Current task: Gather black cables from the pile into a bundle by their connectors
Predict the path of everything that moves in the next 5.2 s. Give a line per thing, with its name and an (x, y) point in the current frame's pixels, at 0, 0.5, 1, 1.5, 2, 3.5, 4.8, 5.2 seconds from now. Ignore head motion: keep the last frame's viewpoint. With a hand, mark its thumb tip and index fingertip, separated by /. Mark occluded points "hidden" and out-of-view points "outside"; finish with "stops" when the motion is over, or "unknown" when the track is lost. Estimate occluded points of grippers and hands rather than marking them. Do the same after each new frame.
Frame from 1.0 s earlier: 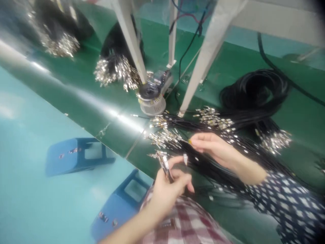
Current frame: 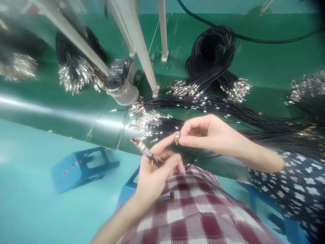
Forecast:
bundle of black cables with metal connectors: (151, 157) (151, 160) (143, 150) (141, 148) (145, 150) (145, 156) (132, 152) (131, 154)
small piece of yellow tape: (177, 142) (178, 145) (173, 144) (167, 140) (165, 143) hidden hidden hidden
black cable with metal connector: (177, 138) (179, 141) (170, 142) (164, 141) (165, 143) (166, 146) hidden hidden
left hand: (179, 155)/(176, 134) (182, 160)/(176, 136) (170, 145)/(170, 140) (163, 142)/(164, 139) (168, 147)/(162, 139) (173, 152)/(172, 155) (147, 139)/(148, 141) (138, 142)/(142, 142)
right hand: (177, 142)/(183, 144) (177, 147)/(185, 148) (177, 145)/(174, 147) (174, 132)/(169, 137) (165, 145)/(170, 146) (163, 148)/(168, 147) (204, 143)/(203, 142) (217, 134)/(210, 132)

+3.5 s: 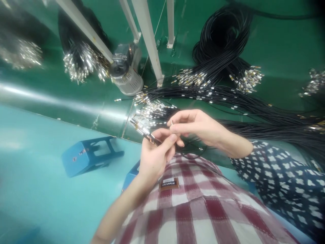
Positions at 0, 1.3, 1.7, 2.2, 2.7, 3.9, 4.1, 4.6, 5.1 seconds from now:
bundle of black cables with metal connectors: (151, 138) (138, 136) (136, 138) (135, 142) (136, 150) (144, 153) (143, 151) (144, 143) (145, 141)
black cable with metal connector: hidden hidden hidden hidden (162, 137) (173, 144) (171, 143) (164, 142) (170, 144)
left hand: (178, 135)/(177, 138) (152, 124)/(153, 126) (143, 127)/(147, 127) (147, 130)/(151, 130) (150, 138)/(155, 133) (169, 143)/(170, 144) (168, 141)/(169, 142) (164, 137)/(170, 136) (157, 133)/(163, 130)
right hand: (169, 130)/(173, 130) (209, 131)/(207, 130) (222, 124)/(215, 122) (203, 131)/(201, 132) (169, 141)/(169, 144) (175, 146)/(177, 154) (174, 145)/(176, 152) (166, 146)/(172, 151) (170, 153)/(177, 158)

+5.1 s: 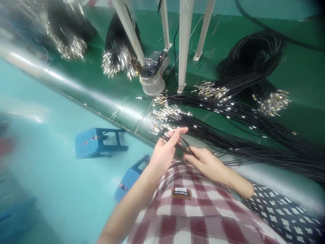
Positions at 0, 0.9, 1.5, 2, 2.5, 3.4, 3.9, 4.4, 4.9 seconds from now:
bundle of black cables with metal connectors: (165, 138) (171, 139) (147, 148) (160, 141) (165, 135) (172, 139) (175, 137) (154, 145) (158, 146)
black cable with metal connector: hidden hidden (185, 135) (190, 142) (195, 139) (183, 133) hidden hidden hidden
left hand: (179, 132)/(183, 131) (142, 136)/(153, 119) (157, 142)/(160, 165) (179, 138)/(178, 133) (192, 134)/(185, 140) (194, 140)/(195, 135) (191, 136)/(196, 136) (174, 138)/(167, 164) (169, 141)/(175, 141)
right hand: (184, 155)/(189, 161) (175, 147)/(182, 158) (192, 138)/(190, 137) (204, 147)/(205, 149) (207, 149)/(205, 152) (191, 136)/(194, 155) (195, 149)/(199, 160) (213, 142)/(214, 148) (180, 138)/(182, 147)

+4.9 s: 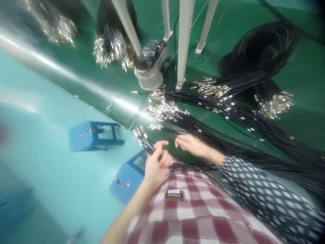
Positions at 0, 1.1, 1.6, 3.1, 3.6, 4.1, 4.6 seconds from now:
bundle of black cables with metal connectors: (149, 148) (155, 142) (154, 146) (159, 152) (158, 148) (145, 151) (154, 140)
black cable with metal connector: hidden hidden hidden hidden hidden (165, 130) (186, 139)
left hand: (162, 143)/(168, 144) (174, 139)/(179, 140) (166, 142)/(174, 152) (187, 153)/(181, 158) (173, 147)/(180, 156) (154, 144)/(158, 159) (174, 136)/(175, 130)
right hand: (174, 139)/(176, 148) (190, 158)/(193, 171) (175, 154)/(179, 164) (194, 166)/(194, 167) (185, 163)/(189, 172) (172, 135)/(174, 135) (202, 160)/(205, 163)

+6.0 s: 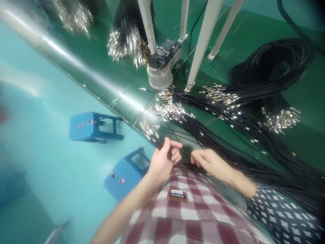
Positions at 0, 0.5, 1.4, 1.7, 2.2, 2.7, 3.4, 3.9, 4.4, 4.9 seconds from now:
bundle of black cables with metal connectors: (158, 143) (155, 146) (162, 142) (159, 142) (159, 142) (158, 144) (163, 135) (168, 134) (166, 136) (156, 142)
black cable with metal connector: hidden (173, 133) (187, 151) (185, 152) (184, 152) hidden hidden hidden hidden hidden
black cable with metal connector: hidden hidden hidden hidden hidden hidden (189, 144) (195, 149) (185, 147) hidden
left hand: (170, 138)/(178, 148) (164, 140)/(164, 156) (177, 139)/(181, 142) (172, 138)/(180, 140) (172, 138)/(179, 140) (168, 138)/(176, 151) (181, 132)/(183, 133) (188, 136)/(191, 137) (181, 134)/(187, 143) (165, 136)/(168, 144)
right hand: (190, 154)/(194, 167) (182, 138)/(183, 140) (205, 167)/(202, 170) (208, 169)/(206, 172) (200, 171)/(203, 177) (186, 144)/(185, 149) (206, 160)/(206, 166) (208, 163)/(210, 170) (188, 152)/(190, 154) (194, 143)/(196, 148)

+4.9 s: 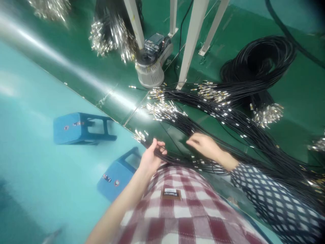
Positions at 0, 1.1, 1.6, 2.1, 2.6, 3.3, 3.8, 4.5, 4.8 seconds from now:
bundle of black cables with metal connectors: (147, 144) (159, 143) (157, 143) (149, 148) (141, 152) (145, 145) (149, 142) (149, 141) (156, 135)
black cable with metal connector: hidden hidden hidden hidden hidden hidden hidden (181, 128) (188, 141)
left hand: (157, 137)/(160, 145) (177, 140)/(179, 144) (174, 141)/(180, 144) unknown
right hand: (187, 143)/(189, 147) (190, 163)/(188, 167) (185, 162)/(185, 165) unknown

